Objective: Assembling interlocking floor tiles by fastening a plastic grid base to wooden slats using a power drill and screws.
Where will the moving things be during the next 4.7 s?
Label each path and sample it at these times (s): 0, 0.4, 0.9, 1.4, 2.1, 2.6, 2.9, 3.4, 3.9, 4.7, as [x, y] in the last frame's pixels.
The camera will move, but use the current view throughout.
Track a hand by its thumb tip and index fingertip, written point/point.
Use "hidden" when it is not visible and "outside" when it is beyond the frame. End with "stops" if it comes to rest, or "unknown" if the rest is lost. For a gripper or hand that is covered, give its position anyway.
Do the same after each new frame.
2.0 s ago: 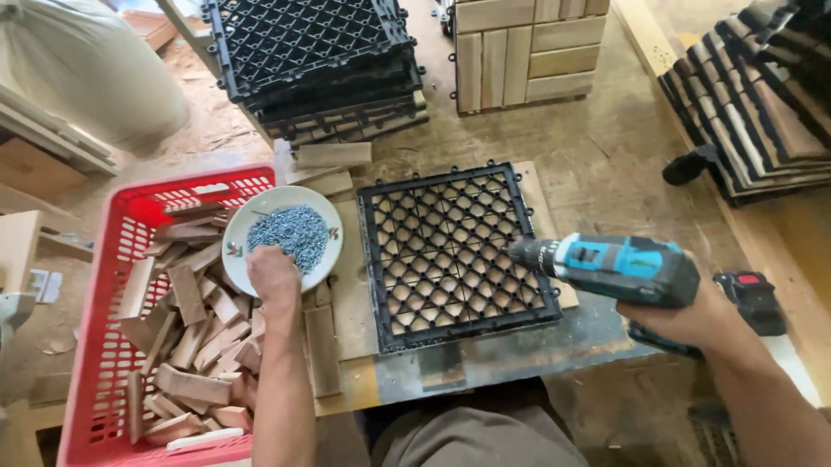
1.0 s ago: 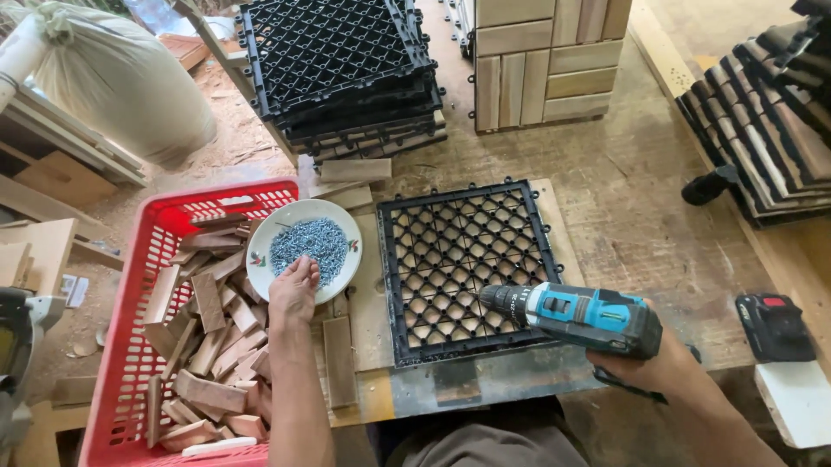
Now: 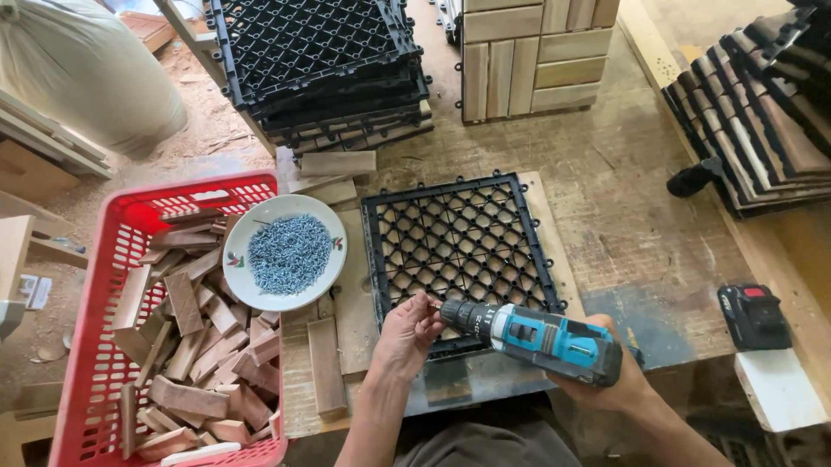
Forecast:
blue and black cordless drill: [543, 340] [577, 368] [583, 321] [545, 267] [502, 221] [502, 226] [505, 233] [511, 247] [593, 382] [622, 400]
small metal screw: [431, 305] [468, 322] [485, 288] [473, 284] hidden hidden hidden hidden hidden hidden
small metal screw: hidden hidden hidden hidden hidden hidden hidden hidden [463, 342] [498, 357]
left hand: [425, 293]/[434, 301] [459, 311]/[470, 322] [484, 288]/[496, 291] [470, 282]/[478, 283] [461, 188]/[479, 183] [462, 194]/[479, 189] [462, 198]/[480, 195] [463, 212]/[473, 202] [457, 336]/[458, 327] [494, 347]/[497, 357]
right hand: [552, 374]/[572, 330] [570, 389]/[558, 345] [582, 348]/[583, 342] [551, 301]/[562, 285] [522, 245]/[525, 234] [525, 253]/[526, 242] [531, 257]/[531, 243] [539, 266]/[533, 252] [590, 397]/[594, 375] [602, 434]/[596, 386]

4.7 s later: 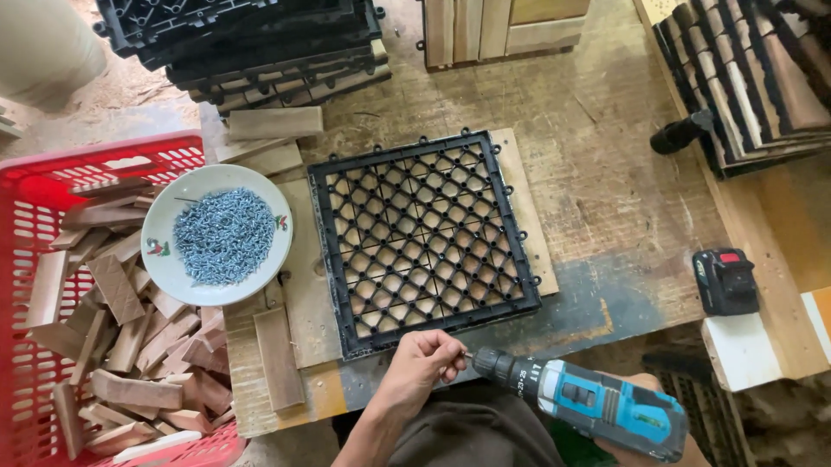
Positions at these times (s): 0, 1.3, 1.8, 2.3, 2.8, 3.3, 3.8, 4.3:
blue and black cordless drill: [595, 402] [581, 332] [566, 316] [558, 309] [561, 315] [528, 321] [545, 320] [562, 340]
small metal screw: [465, 353] [486, 315] hidden hidden hidden hidden hidden hidden
left hand: [461, 342]/[465, 353] [489, 328]/[502, 314] [514, 376]/[481, 262] [509, 349]/[517, 275] [392, 304]/[387, 280] [236, 254]/[239, 256] [239, 253]/[235, 256] [418, 276]/[425, 285]
right hand: [573, 438]/[568, 387] [603, 363]/[602, 356] [591, 342]/[542, 303] [585, 341]/[537, 293] [598, 350]/[591, 327] [486, 355]/[494, 347] [501, 350]/[511, 348] [546, 363]/[561, 367]

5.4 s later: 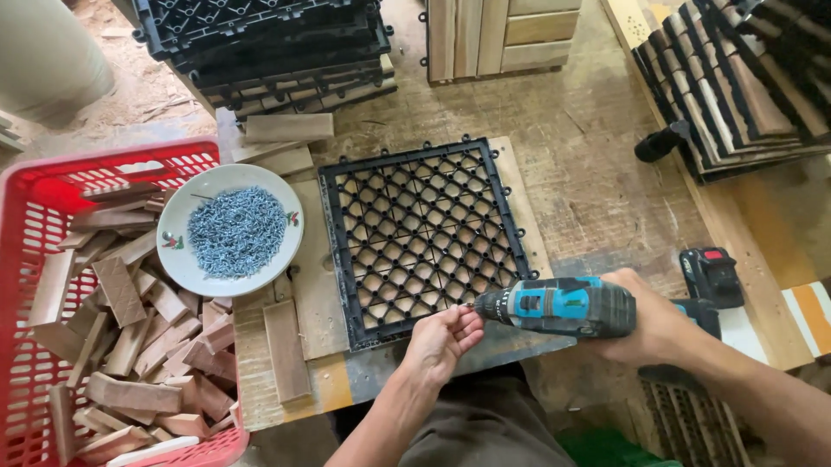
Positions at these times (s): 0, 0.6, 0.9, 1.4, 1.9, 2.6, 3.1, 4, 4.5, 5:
blue and black cordless drill: [565, 307] [526, 280] [505, 277] [501, 280] [558, 251] [591, 244] [521, 247] [504, 243] [488, 230] [467, 214]
small metal screw: hidden hidden hidden hidden hidden [276, 245] [405, 239] [399, 250] [409, 246] [406, 249]
left hand: [457, 307]/[470, 309] [447, 305]/[465, 310] [480, 314]/[477, 264] [473, 315]/[472, 269] [250, 243]/[239, 233] [282, 220]/[271, 224] [399, 242]/[399, 230] [395, 241]/[402, 245] [403, 238]/[414, 250] [404, 249]/[422, 246]
right hand: [582, 339]/[590, 328] [555, 309]/[556, 293] [540, 299]/[542, 287] [540, 301]/[526, 287] [565, 287]/[565, 269] [592, 280]/[589, 236] [527, 279]/[530, 256] [509, 268]/[517, 265] [492, 267]/[502, 250] [475, 247]/[483, 236]

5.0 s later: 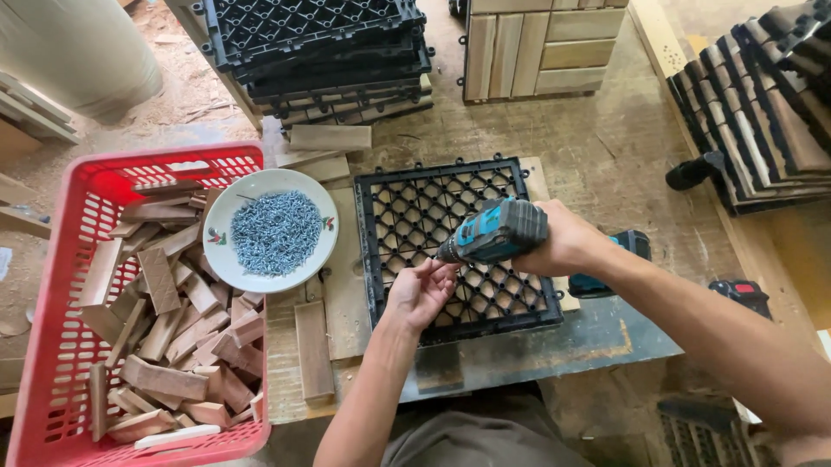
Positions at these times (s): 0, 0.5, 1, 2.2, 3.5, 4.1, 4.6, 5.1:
blue and black cordless drill: [499, 231] [469, 219] [466, 220] [558, 286] [514, 275] [489, 266] [483, 272] [486, 274]
left hand: [430, 261]/[448, 259] [327, 259]/[322, 251] [270, 245]/[272, 242] [438, 277]/[437, 270] [454, 304]/[460, 279] [267, 247]/[253, 234] [267, 246]/[269, 240] [268, 240]/[268, 234]
right hand: [505, 263]/[513, 253] [493, 247]/[498, 232] [496, 243]/[497, 229] [555, 310]/[571, 307] [536, 303]/[541, 292] [525, 291]/[522, 279] [512, 299]/[517, 283] [512, 304]/[516, 279]

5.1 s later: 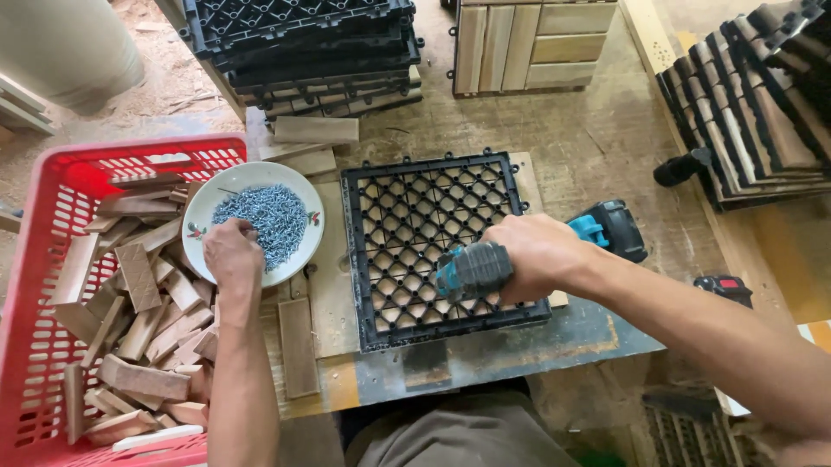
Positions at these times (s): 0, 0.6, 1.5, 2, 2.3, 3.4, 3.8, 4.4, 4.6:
blue and black cordless drill: [473, 271] [499, 263] [556, 323] [564, 307] [533, 298] [486, 298] [480, 312] [519, 295] [524, 297]
small metal screw: hidden hidden hidden hidden hidden hidden hidden [369, 283] [386, 285]
left hand: [251, 236]/[251, 230] [324, 249]/[319, 248] [425, 282]/[428, 291] [385, 272]/[382, 265] [258, 244]/[248, 232] [250, 243]/[250, 244] [248, 236]/[244, 238] [359, 274]/[364, 270] [376, 286]/[385, 290]
right hand: [498, 301]/[503, 276] [526, 294]/[527, 275] [550, 345]/[577, 346] [579, 344]/[574, 328] [546, 328]/[562, 316] [524, 312]/[511, 305] [525, 323]/[502, 315] [541, 329]/[533, 300] [530, 326]/[530, 316]

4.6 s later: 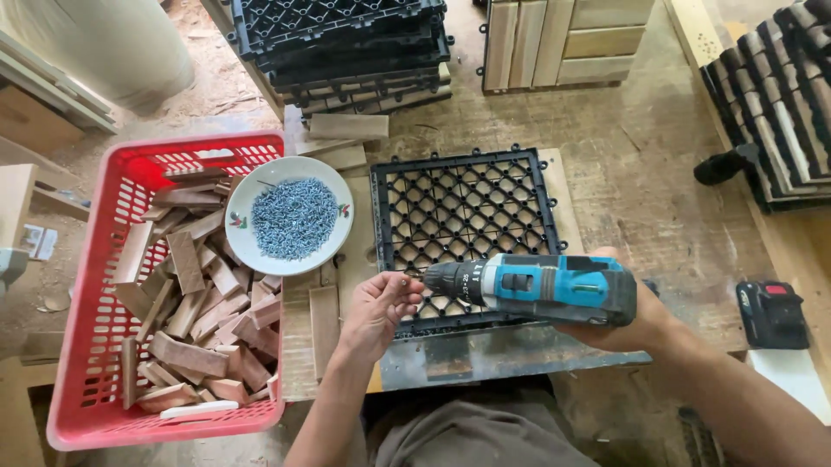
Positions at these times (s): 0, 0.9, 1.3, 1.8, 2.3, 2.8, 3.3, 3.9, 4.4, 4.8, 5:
blue and black cordless drill: [545, 288] [501, 289] [495, 297] [487, 302] [484, 282] [439, 306] [436, 307] [463, 299] [531, 258] [506, 261] [503, 260]
small metal screw: [410, 274] [394, 283] [395, 285] [394, 291] hidden hidden hidden hidden hidden hidden hidden
left hand: [401, 274]/[409, 279] [380, 274]/[393, 281] [384, 278]/[397, 286] [386, 278]/[400, 296] [329, 279]/[318, 277] [286, 232]/[282, 226] [285, 220]/[283, 222] [277, 217]/[276, 219] [382, 242]/[387, 245] [378, 247]/[384, 253] [379, 248]/[384, 254]
right hand: [550, 317]/[551, 307] [510, 322]/[534, 311] [494, 325]/[511, 319] [491, 326]/[471, 303] [500, 307]/[510, 295] [474, 321]/[466, 311] [474, 313]/[454, 305] [500, 318]/[489, 309] [520, 298]/[524, 282] [493, 295]/[496, 283] [487, 296]/[490, 284]

